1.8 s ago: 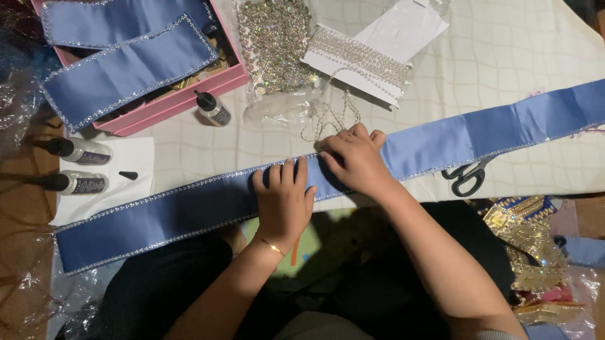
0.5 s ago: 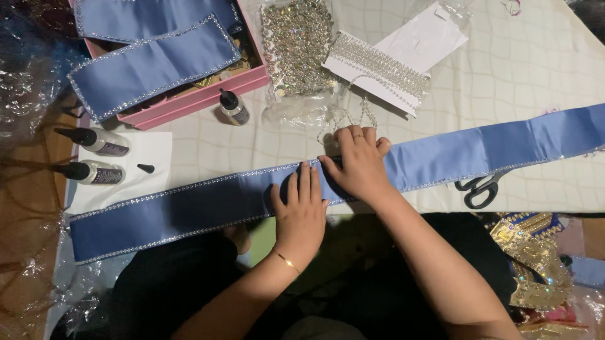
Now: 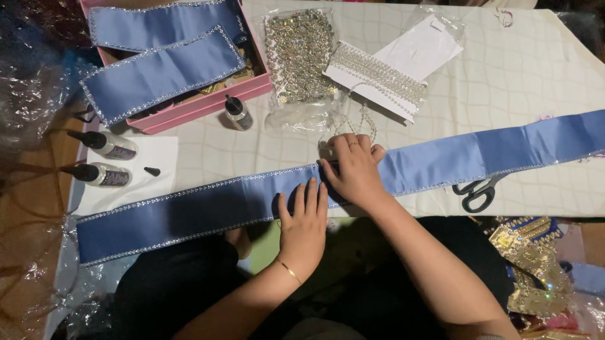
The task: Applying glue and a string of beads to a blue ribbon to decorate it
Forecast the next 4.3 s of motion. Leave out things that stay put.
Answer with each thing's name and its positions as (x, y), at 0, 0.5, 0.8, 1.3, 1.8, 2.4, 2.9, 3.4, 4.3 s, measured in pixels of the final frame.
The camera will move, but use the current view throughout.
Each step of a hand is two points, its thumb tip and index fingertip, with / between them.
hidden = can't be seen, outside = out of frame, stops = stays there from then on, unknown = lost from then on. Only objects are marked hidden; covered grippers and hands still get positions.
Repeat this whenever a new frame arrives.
left hand: (325, 221)/(323, 186) (330, 221)/(325, 186) (308, 200)/(320, 174) (309, 210)/(323, 191) (296, 211)/(302, 210) (293, 205)/(279, 171) (295, 203)/(278, 170) (294, 204)/(284, 170) (293, 205)/(283, 168)
right hand: (324, 164)/(331, 145) (325, 167)/(324, 149) (332, 165)/(330, 147) (316, 176)/(307, 157) (327, 162)/(322, 150) (309, 185)/(309, 164) stops

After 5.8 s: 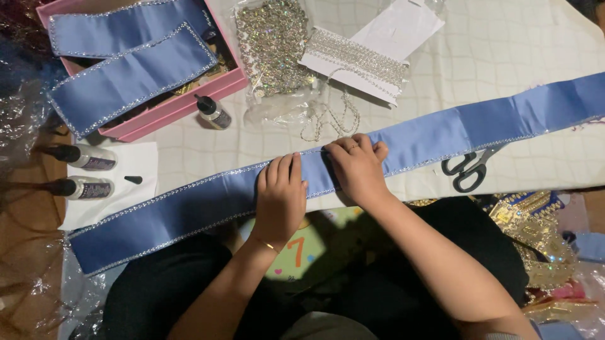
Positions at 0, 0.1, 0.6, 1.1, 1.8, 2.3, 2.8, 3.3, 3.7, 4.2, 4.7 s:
left hand: (307, 183)/(297, 153) (307, 183)/(297, 153) (306, 180)/(298, 152) (307, 180)/(300, 151) (307, 181)/(300, 152) (306, 181)/(299, 152) (307, 182)/(299, 153) (306, 181)/(298, 153) (307, 183)/(299, 153) (308, 183)/(299, 155) (304, 195)/(288, 164)
right hand: (331, 156)/(325, 150) (329, 155)/(325, 151) (329, 144)/(329, 145) (328, 144)/(331, 144) (332, 146)/(333, 143) (331, 151)/(329, 141) (310, 167)/(308, 153) (318, 176)/(305, 155) stops

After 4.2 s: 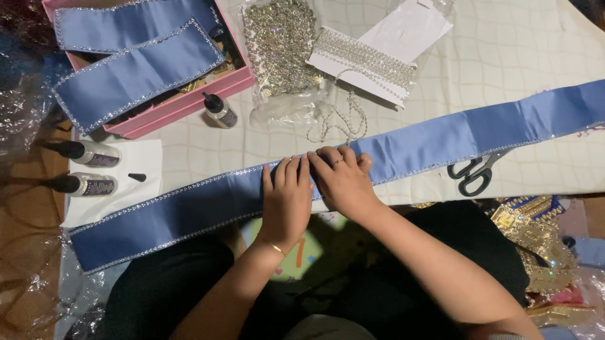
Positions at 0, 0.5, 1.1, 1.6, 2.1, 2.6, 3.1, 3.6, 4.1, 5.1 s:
left hand: (312, 184)/(304, 156) (308, 197)/(293, 165) (305, 198)/(287, 166) (305, 199)/(286, 165) (304, 197)/(286, 163) (321, 194)/(306, 158) (320, 188)/(305, 154) (320, 186)/(307, 155) (321, 186)/(308, 156) (287, 203)/(275, 169)
right hand: (320, 177)/(308, 153) (320, 175)/(309, 155) (300, 179)/(295, 160) (303, 180)/(296, 159) (309, 178)/(300, 159) (331, 176)/(319, 158) (327, 178)/(313, 153) (328, 177)/(315, 153) (330, 180)/(314, 153) (304, 181)/(296, 163)

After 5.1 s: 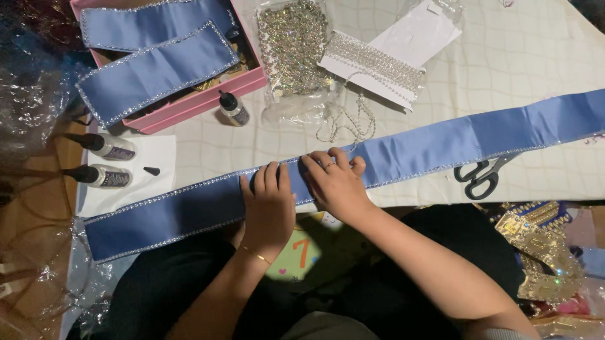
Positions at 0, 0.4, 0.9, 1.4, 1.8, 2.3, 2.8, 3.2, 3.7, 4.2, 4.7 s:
string of silver beads: (350, 122) (350, 122) (350, 122) (350, 122) (350, 122) (354, 120) (348, 126) (356, 133) stops
left hand: (292, 198)/(282, 164) (292, 196)/(279, 164) (292, 195)/(279, 163) (293, 196)/(279, 163) (292, 195)/(279, 165) (339, 219)/(346, 196) (303, 231)/(305, 228) (290, 213)/(294, 206) (261, 196)/(280, 214) (214, 270)/(226, 281) (297, 229)/(311, 231)
right hand: (310, 176)/(303, 158) (310, 173)/(302, 157) (312, 173)/(302, 156) (315, 176)/(296, 160) (315, 179)/(302, 162) (335, 154)/(346, 155) (335, 161)/(344, 156) (339, 177)/(345, 171) (348, 178)/(348, 172) (354, 179)/(345, 177) (294, 197)/(274, 188)

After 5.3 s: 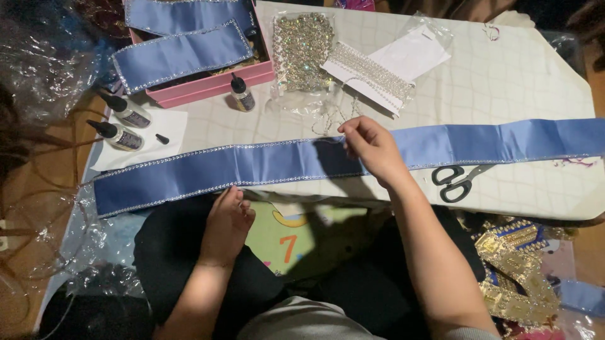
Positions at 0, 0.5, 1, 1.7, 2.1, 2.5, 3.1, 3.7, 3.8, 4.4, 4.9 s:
left hand: (233, 185)/(236, 189) (211, 195)/(207, 181) (205, 181)/(217, 179) (285, 174)/(273, 144) (287, 173)/(271, 145) (289, 174)/(272, 146) (288, 175)/(278, 141) (288, 176)/(280, 146) (287, 175)/(278, 144) (284, 174)/(273, 142) (285, 175)/(279, 141)
right hand: (346, 130)/(341, 130) (330, 147)/(325, 129) (320, 152)/(313, 128) (314, 141)/(305, 126) (310, 137)/(310, 135) (301, 142)/(310, 140) (301, 145)/(314, 147) stops

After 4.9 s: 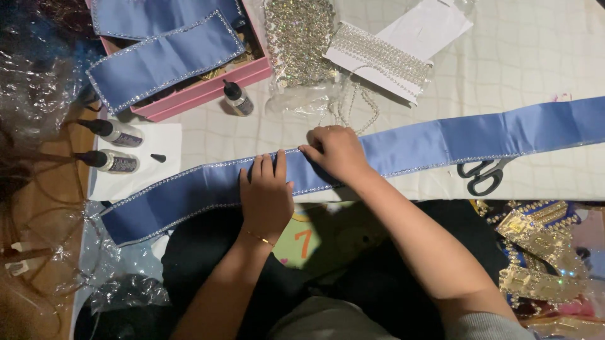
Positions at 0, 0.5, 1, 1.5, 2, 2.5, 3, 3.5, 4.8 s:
left hand: (292, 183)/(280, 149) (290, 184)/(284, 150) (292, 185)/(277, 153) (292, 185)/(277, 153) (292, 183)/(278, 153) (285, 184)/(278, 165) (273, 180)/(272, 170) (269, 180)/(269, 171) (276, 174)/(281, 156)
right hand: (305, 150)/(315, 148) (305, 151)/(316, 149) (305, 151)/(318, 150) (305, 151)/(317, 149) (314, 144)/(307, 132) (293, 170)/(282, 156) (293, 168)/(282, 154) (290, 178)/(272, 153) (309, 156)/(299, 150)

